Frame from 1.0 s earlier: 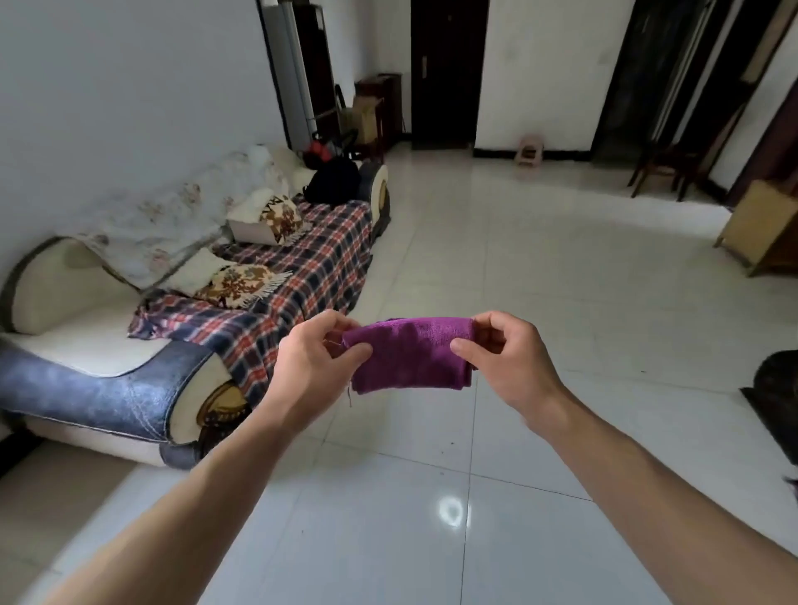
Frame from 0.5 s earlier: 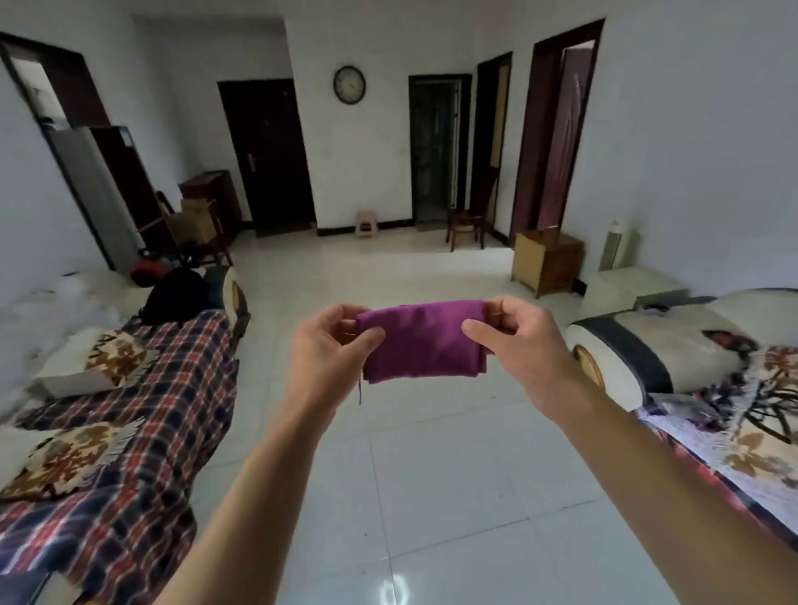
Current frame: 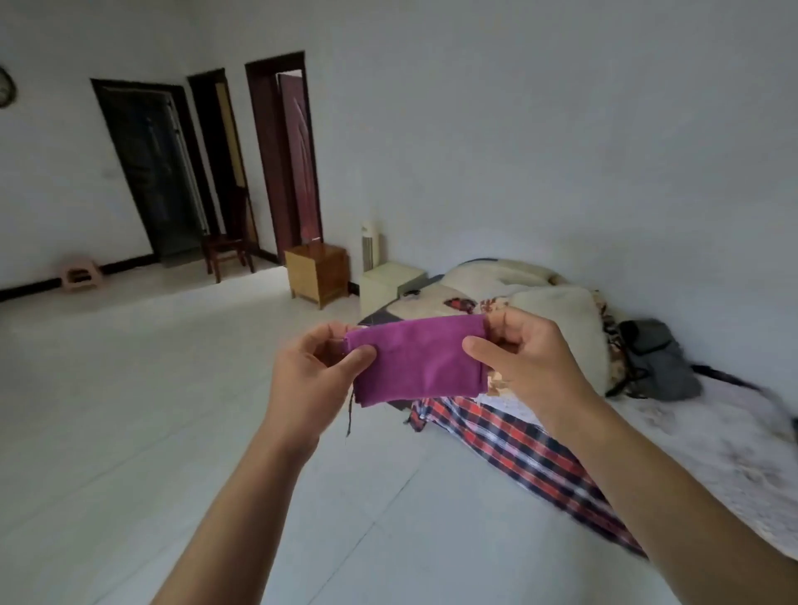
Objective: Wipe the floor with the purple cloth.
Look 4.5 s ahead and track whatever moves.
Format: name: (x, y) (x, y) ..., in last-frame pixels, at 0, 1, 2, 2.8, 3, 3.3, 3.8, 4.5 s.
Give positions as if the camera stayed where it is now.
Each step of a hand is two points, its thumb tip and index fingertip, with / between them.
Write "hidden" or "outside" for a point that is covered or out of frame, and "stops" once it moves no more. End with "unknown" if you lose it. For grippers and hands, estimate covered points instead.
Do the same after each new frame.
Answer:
folded purple cloth: (418, 358) outside outside hidden hidden hidden hidden hidden
left hand: (368, 348)/(370, 341) outside outside unknown
right hand: (467, 344)/(466, 332) outside outside unknown

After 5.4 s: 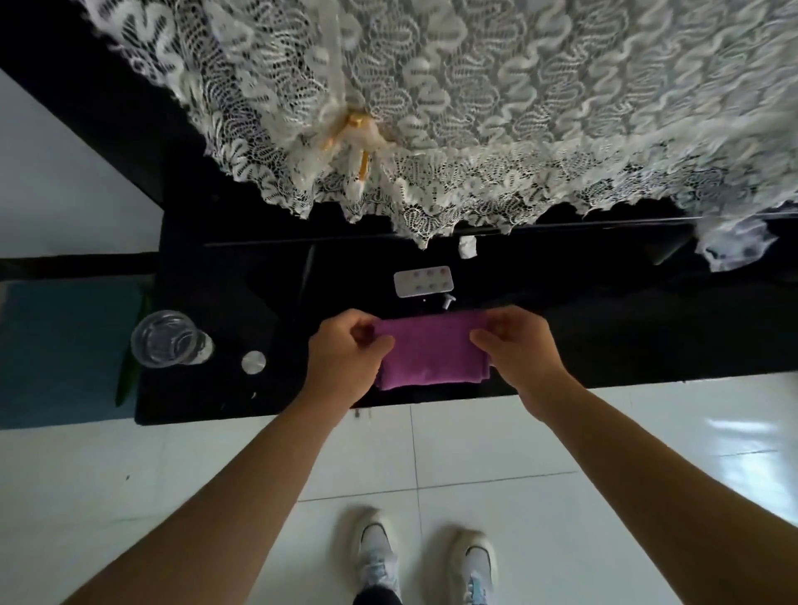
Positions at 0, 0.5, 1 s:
folded purple cloth: (430, 349) (415, 356) (419, 356)
left hand: (387, 339)/(384, 326) (375, 345)/(366, 324) (387, 387)/(386, 351)
right hand: (475, 332)/(474, 322) (459, 345)/(466, 325) (446, 380)/(446, 342)

